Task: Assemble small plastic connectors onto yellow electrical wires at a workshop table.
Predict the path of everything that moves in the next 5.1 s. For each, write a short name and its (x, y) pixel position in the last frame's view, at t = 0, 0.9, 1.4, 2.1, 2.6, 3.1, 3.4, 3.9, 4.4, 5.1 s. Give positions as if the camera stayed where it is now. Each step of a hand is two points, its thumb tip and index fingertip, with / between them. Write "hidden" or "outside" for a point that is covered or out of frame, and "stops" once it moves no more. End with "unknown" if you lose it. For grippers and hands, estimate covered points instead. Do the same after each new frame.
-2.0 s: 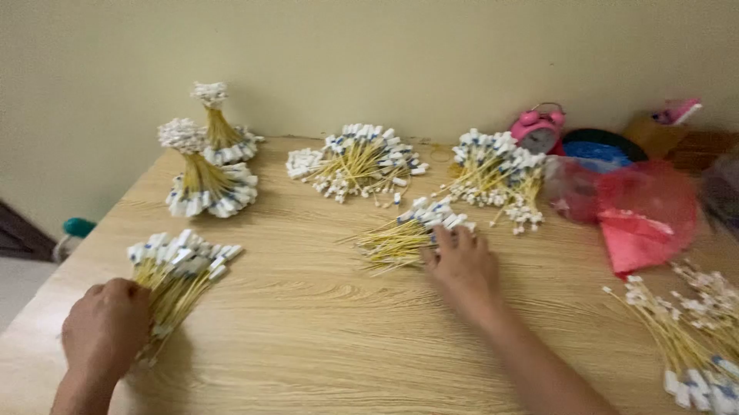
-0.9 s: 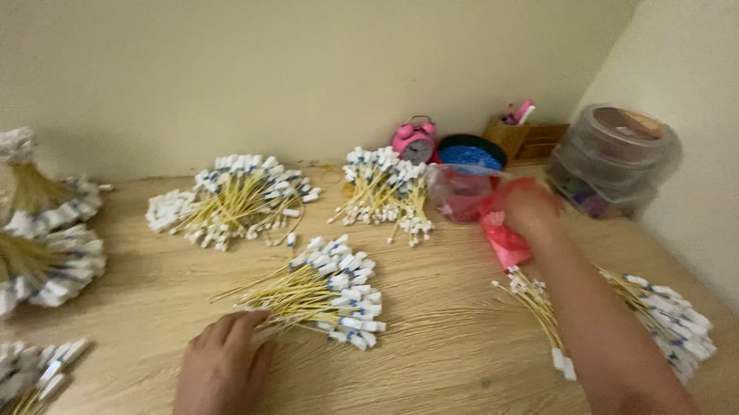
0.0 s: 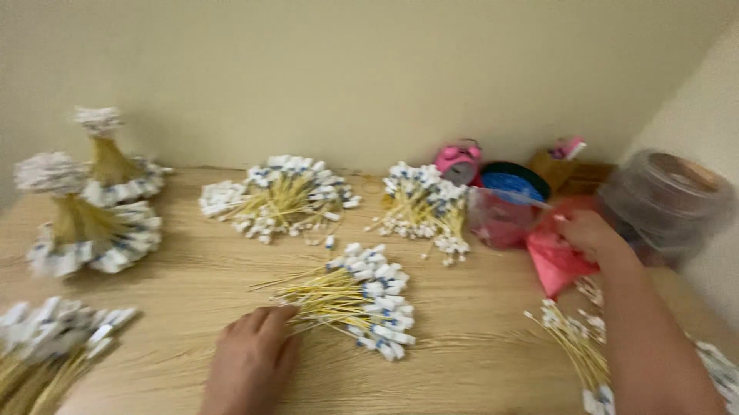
red plastic bag of connectors: (563, 244) (545, 266) stops
handful of small white connectors: hidden hidden hidden (187, 408) outside stops
yellow wire with white plug: hidden hidden hidden hidden hidden (341, 255) (320, 367) (335, 394) (336, 354) (335, 350)
left hand: (295, 340)/(293, 308) (208, 274)/(217, 263) (227, 275)/(228, 266) (228, 276)/(233, 268) (238, 278)/(237, 270) (250, 292)/(231, 266) (313, 377)/(312, 362) (298, 408)/(298, 410) (294, 357)/(304, 362) (294, 360)/(302, 356)
right hand: (555, 222)/(560, 234) (217, 340)/(222, 340) (222, 379)/(229, 354) (246, 361)/(233, 349) (328, 257)/(333, 250) (346, 256)/(355, 256) (343, 378)/(349, 359) (383, 387)/(377, 363) (314, 361)/(318, 359) (319, 355)/(322, 359)

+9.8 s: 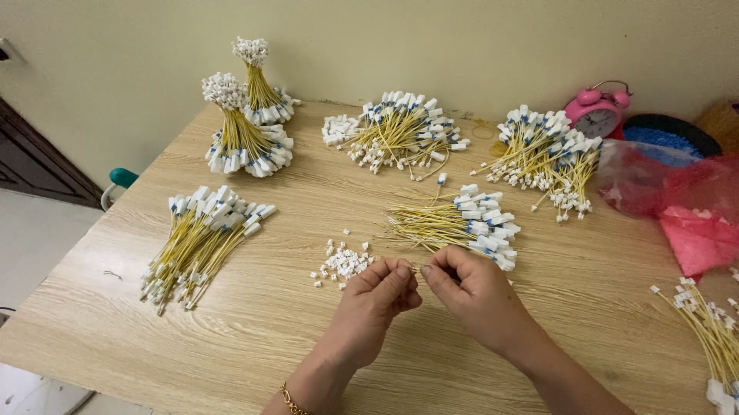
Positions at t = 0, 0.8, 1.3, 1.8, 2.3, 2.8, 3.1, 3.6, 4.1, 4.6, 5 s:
yellow wire with white plug: (445, 273) (441, 275) (443, 275) (450, 263) (444, 267) (444, 269) (442, 272) (443, 275) (433, 279) (431, 310) (431, 310)
left hand: (404, 268)/(414, 275) (406, 270)/(413, 277) (389, 263)/(392, 268) (346, 233)/(346, 231) (388, 255)/(396, 243) (393, 266)/(403, 262) (394, 268)/(403, 263) (399, 271)/(405, 266) (399, 277)/(405, 275) (393, 313)/(394, 292) (392, 309)/(389, 291)
right hand: (425, 271)/(430, 279) (425, 274)/(430, 280) (424, 277)/(427, 284) (435, 268)/(439, 274) (427, 268)/(431, 278) (426, 269)/(427, 276) (426, 272)/(428, 277) (425, 276)/(430, 280) (416, 276)/(422, 277) (442, 192)/(433, 183) (456, 179)/(454, 180)

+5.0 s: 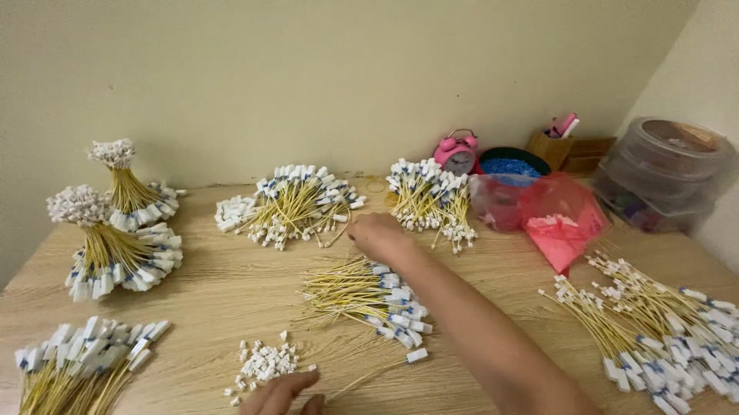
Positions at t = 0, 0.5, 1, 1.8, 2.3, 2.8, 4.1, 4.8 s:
yellow wire with white plug: (350, 248) (372, 252) outside outside (336, 395) (338, 389) (341, 395) (343, 393)
left hand: (318, 395)/(311, 376) (305, 371)/(286, 338) (327, 386)/(331, 377) (300, 394)/(301, 391) (296, 386)/(307, 374) (298, 379)/(310, 376) (298, 385)/(309, 381) (299, 390)/(302, 371)
right hand: (358, 236)/(356, 237) (373, 252)/(375, 245) (345, 389)/(343, 370) (321, 400)/(317, 371) (328, 381)/(332, 382) (329, 379)/(332, 383) stops

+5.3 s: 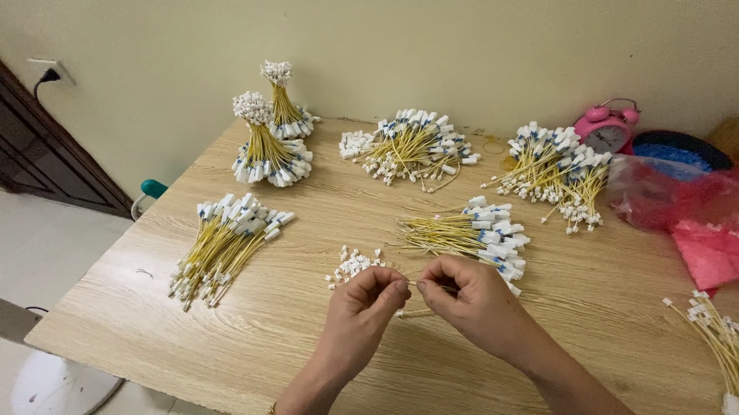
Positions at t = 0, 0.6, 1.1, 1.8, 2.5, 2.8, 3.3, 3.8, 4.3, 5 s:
yellow wire with white plug: (443, 287) (442, 281) (441, 282) (443, 282) (445, 277) (445, 276) (445, 279) (442, 278) (448, 304) (442, 315)
yellow wire with white plug: hidden hidden hidden hidden hidden hidden hidden hidden (449, 210) (464, 201)
small white connector: hidden hidden hidden (399, 267) (410, 275) (410, 276) (413, 278) (417, 280) hidden hidden
left hand: (401, 285)/(405, 288) (325, 239)/(322, 227) (349, 247)/(339, 249) (392, 265)/(400, 262) (400, 277)/(405, 271) (399, 277)/(404, 271) (404, 281)/(409, 275) (407, 282)/(410, 278) (413, 293)/(414, 288) (405, 278)/(403, 263)
right hand: (422, 286)/(425, 291) (426, 284)/(428, 288) (426, 285)/(429, 290) (425, 282)/(425, 288) (427, 280)/(432, 286) (428, 281)/(432, 287) (427, 285)/(434, 288) (423, 283)/(427, 288) (463, 215)/(464, 215) (473, 190)/(477, 192)

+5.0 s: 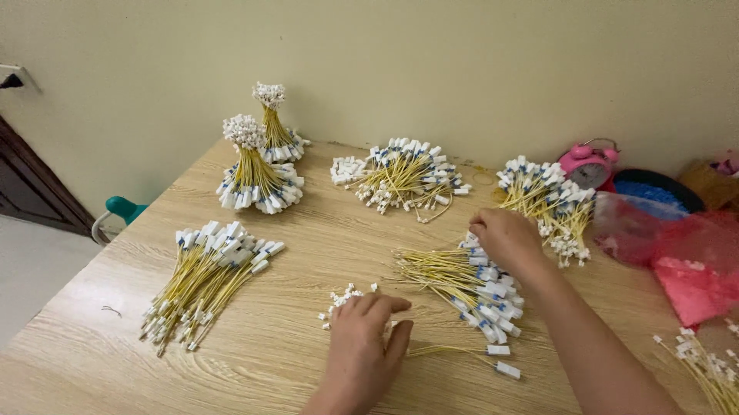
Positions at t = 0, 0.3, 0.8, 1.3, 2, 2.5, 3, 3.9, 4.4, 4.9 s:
yellow wire with white plug: (462, 240) (460, 272) (451, 344) (432, 342) (434, 332) (436, 335) (457, 324) (451, 332) stops
left hand: (408, 327)/(406, 310) (425, 303)/(422, 275) (427, 343)/(430, 350) (408, 343)/(408, 354) (404, 337)/(412, 330) (404, 332)/(406, 340) (390, 323)/(393, 307) (402, 323)/(408, 316) (407, 327)/(416, 321) (408, 330)/(416, 321)
right hand: (472, 229)/(475, 231) (476, 278)/(481, 267) (480, 359)/(478, 337) (440, 350)/(439, 330) (428, 333)/(424, 336) (423, 340)/(419, 337) (435, 326)/(436, 333) (432, 332)/(434, 340) stops

